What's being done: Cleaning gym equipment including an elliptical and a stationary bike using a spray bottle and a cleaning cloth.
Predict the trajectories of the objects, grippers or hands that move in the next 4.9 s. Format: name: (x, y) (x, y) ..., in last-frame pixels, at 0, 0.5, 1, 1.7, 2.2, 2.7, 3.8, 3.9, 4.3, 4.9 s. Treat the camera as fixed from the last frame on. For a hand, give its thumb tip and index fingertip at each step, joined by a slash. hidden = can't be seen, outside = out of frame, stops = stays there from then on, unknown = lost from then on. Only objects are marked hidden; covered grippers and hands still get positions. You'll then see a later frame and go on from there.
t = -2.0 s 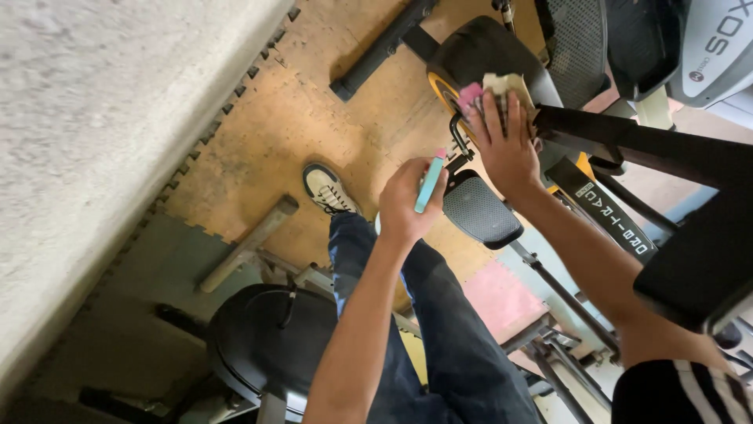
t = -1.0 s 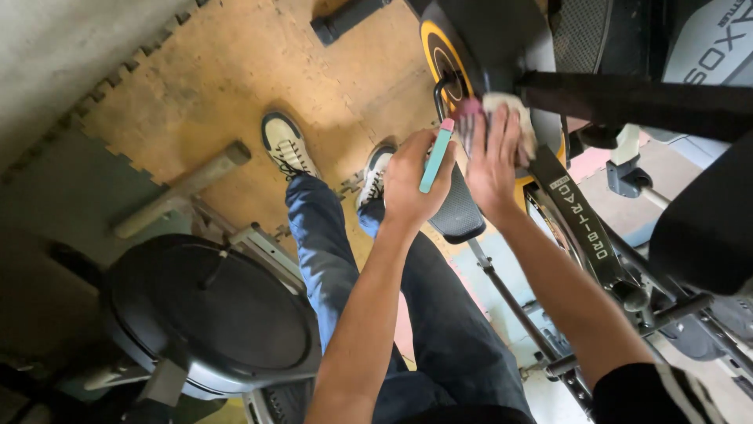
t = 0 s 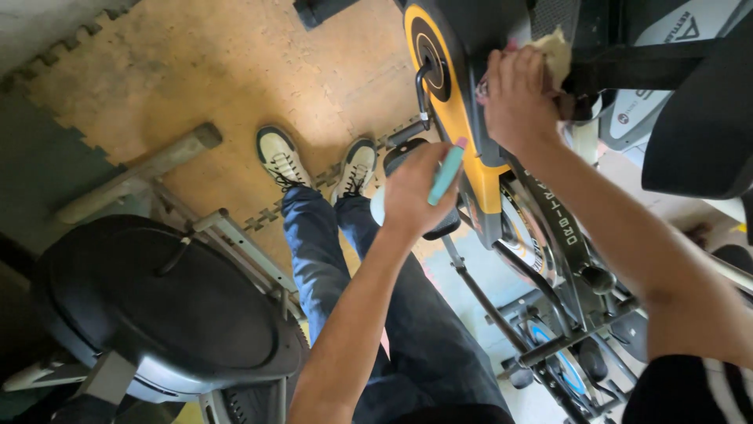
white spray bottle with teal head: (421, 188) (422, 207) (440, 196) (458, 178) (418, 183) (369, 162) (313, 67) (318, 58) (342, 47) (337, 40)
pink and white checkered cloth: (532, 68) (500, 120) (484, 146) (499, 120) (475, 24) (452, 17) (421, 14) (419, 20) outside outside
left hand: (457, 168)/(451, 150) (459, 183)/(453, 173) (475, 175)/(470, 163) (493, 160)/(486, 145) (448, 161)/(442, 151) (397, 136)/(389, 124) (328, 52)/(322, 39) (333, 47)/(329, 27) (361, 38)/(362, 18) (354, 36)/(354, 8)
right hand: (489, 97)/(508, 50) (481, 136)/(495, 100) (473, 167)/(482, 135) (463, 147)/(483, 112) (446, 78)/(443, 49) (432, 58)/(429, 29) (428, 31)/(418, 29) (417, 32)/(412, 26) outside outside

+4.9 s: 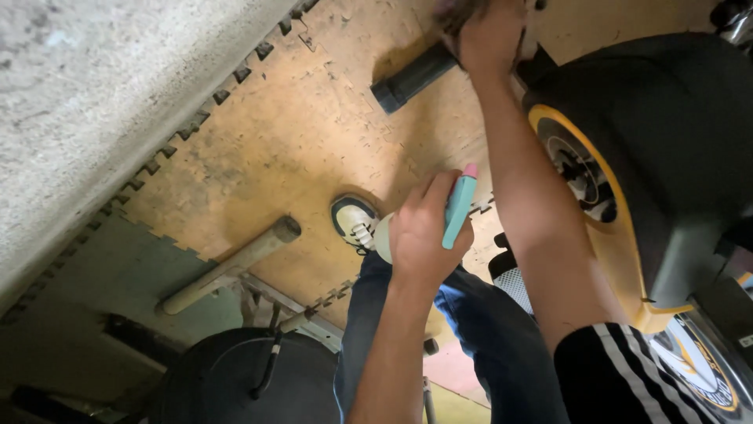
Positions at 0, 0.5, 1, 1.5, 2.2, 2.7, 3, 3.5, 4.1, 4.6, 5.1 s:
white spray bottle with teal head: (435, 221) (433, 217) (424, 216) (416, 211) (428, 230) (419, 272) (440, 321) (468, 383) (517, 414) (541, 353) (516, 358)
pink and white checkered cloth: (468, 19) (451, 45) (439, 65) (419, 75) (517, 69) (542, 142) (567, 125) (575, 131) (598, 166) (642, 278) (656, 199)
left hand: (459, 212)/(460, 176) (457, 206)/(452, 168) (440, 213)/(437, 167) (428, 209)/(426, 169) (437, 210)/(437, 184) (448, 252)/(442, 232) (468, 301)/(470, 282) (498, 363)/(503, 346) (548, 398)/(548, 373) (581, 342)/(563, 324) (540, 341)/(523, 311)
right hand: (474, 27)/(479, 8) (435, 73)/(428, 44) (425, 85)/(444, 55) (425, 77)/(456, 61) (486, 96)/(498, 62) (543, 118)/(544, 99) (548, 169)/(542, 139) (569, 188)/(560, 144) (594, 213)/(583, 174) (639, 323)/(615, 292) (598, 241)/(593, 198)

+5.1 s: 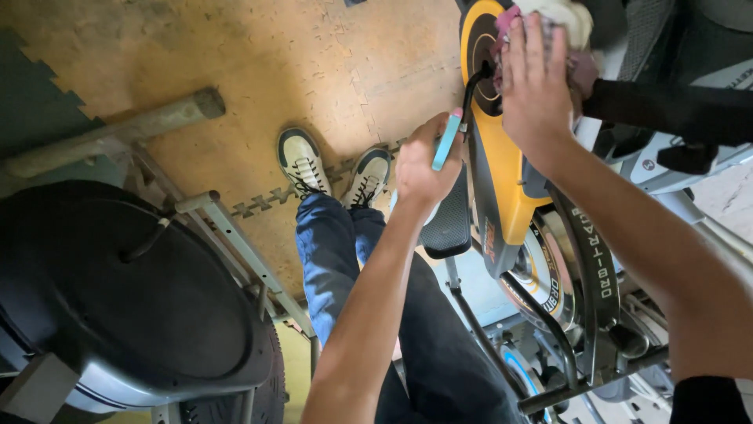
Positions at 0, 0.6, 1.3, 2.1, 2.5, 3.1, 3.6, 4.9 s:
white spray bottle with teal head: (435, 159) (400, 146) (400, 163) (397, 191) (385, 198) (379, 190) (378, 184) (387, 155)
pink and white checkered cloth: (546, 40) (473, 25) (490, 101) (468, 151) (473, 152) (463, 140) (463, 139) (478, 38)
left hand: (458, 135)/(448, 114) (420, 125)/(412, 106) (420, 143)/(413, 123) (424, 173)/(420, 163) (427, 185)/(416, 162) (425, 179)/(413, 156) (425, 176)/(412, 152) (407, 139)/(404, 119)
right hand: (505, 84)/(509, 39) (460, 69)/(467, 58) (477, 131)/(472, 101) (452, 163)/(446, 155) (440, 150)/(446, 151) (430, 140)/(442, 143) (428, 139)/(440, 142) (462, 62)/(462, 42)

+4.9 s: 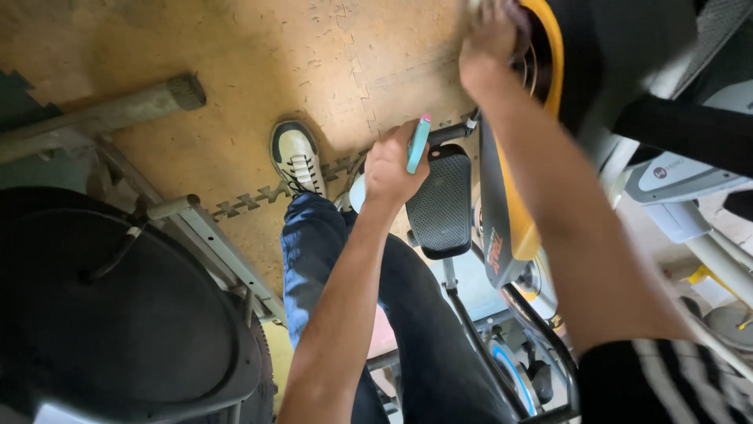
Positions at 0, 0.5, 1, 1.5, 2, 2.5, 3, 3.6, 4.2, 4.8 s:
white spray bottle with teal head: (400, 163) (418, 183) (443, 214) (446, 264) (426, 294) (424, 274) (443, 255) (443, 261) (423, 258) (409, 257)
pink and white checkered cloth: (504, 24) (517, 98) (519, 171) (540, 195) (548, 157) (523, 152) (484, 180) (486, 169) (450, 134) (441, 155)
left hand: (424, 145)/(422, 121) (444, 165)/(442, 136) (475, 199)/(474, 173) (479, 252)/(480, 230) (455, 284)/(458, 265) (450, 265)/(449, 245) (470, 239)/(469, 216) (470, 250)/(471, 227) (443, 247)/(438, 228) (429, 244)/(423, 227)
right hand: (483, 51)/(484, 27) (548, 150)/(502, 104) (520, 209)/(518, 186) (518, 218)/(522, 189) (508, 177)/(523, 146) (495, 175)/(504, 145) (478, 193)/(473, 166) (485, 182)/(477, 160) (458, 141)/(461, 114) (436, 176)/(440, 158)

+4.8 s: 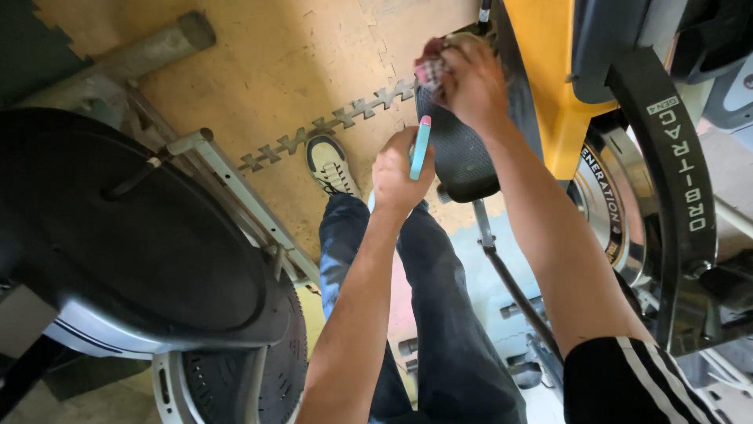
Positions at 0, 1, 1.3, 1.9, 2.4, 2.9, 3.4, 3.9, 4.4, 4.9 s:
white spray bottle with teal head: (407, 166) (436, 213) (455, 226) (433, 225) (441, 232) (411, 213) (412, 172) (396, 154) (393, 151) (404, 147)
pink and white checkered cloth: (445, 64) (488, 164) (481, 176) (472, 226) (499, 215) (457, 120) (444, 92) (440, 100) (446, 89) (448, 83)
left hand: (429, 148)/(420, 130) (455, 200)/(451, 185) (472, 214)/(469, 201) (450, 198)/(440, 204) (470, 215)/(459, 214) (424, 191)/(411, 173) (428, 153)/(415, 132) (412, 136)/(397, 118) (412, 132)/(398, 119) (423, 129)/(408, 117)
right hand: (442, 89)/(445, 68) (484, 167)/(498, 147) (484, 176)/(491, 166) (477, 221)/(474, 211) (492, 222)/(507, 208) (438, 146)/(458, 117) (422, 107)/(438, 75) (420, 121)/(432, 85) (433, 106)/(445, 74) (438, 109)/(441, 82)

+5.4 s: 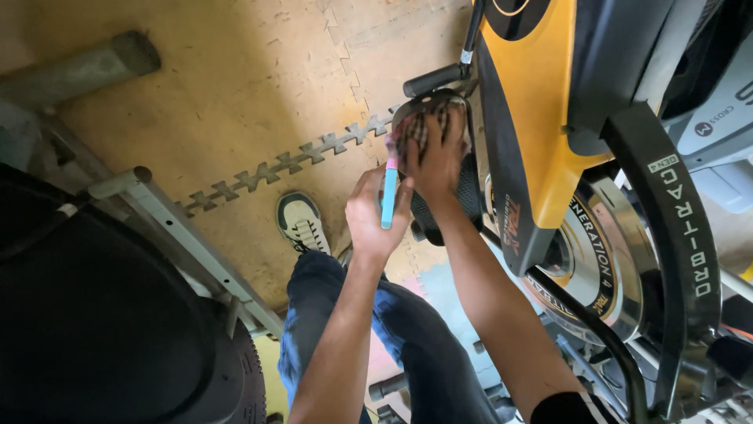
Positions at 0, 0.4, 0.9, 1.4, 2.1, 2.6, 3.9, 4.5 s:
white spray bottle with teal head: (387, 203) (386, 209) (384, 227) (385, 264) (386, 284) (387, 285) (398, 290) (404, 300)
pink and white checkered cloth: (429, 130) (434, 160) (428, 178) (430, 210) (450, 193) (459, 215) (450, 211) (436, 225)
left hand: (409, 180)/(391, 165) (407, 186)/(392, 176) (406, 206)/(391, 194) (405, 243)/(394, 234) (402, 260)/(393, 250) (402, 259)/(392, 249) (420, 271)/(408, 259) (425, 281)/(415, 273)
right hand: (414, 147)/(431, 119) (416, 176)/(433, 143) (405, 198)/(407, 167) (419, 222)/(424, 195) (424, 204)/(454, 176) (447, 226)/(465, 202) (452, 228)/(453, 200) (419, 228)/(444, 216)

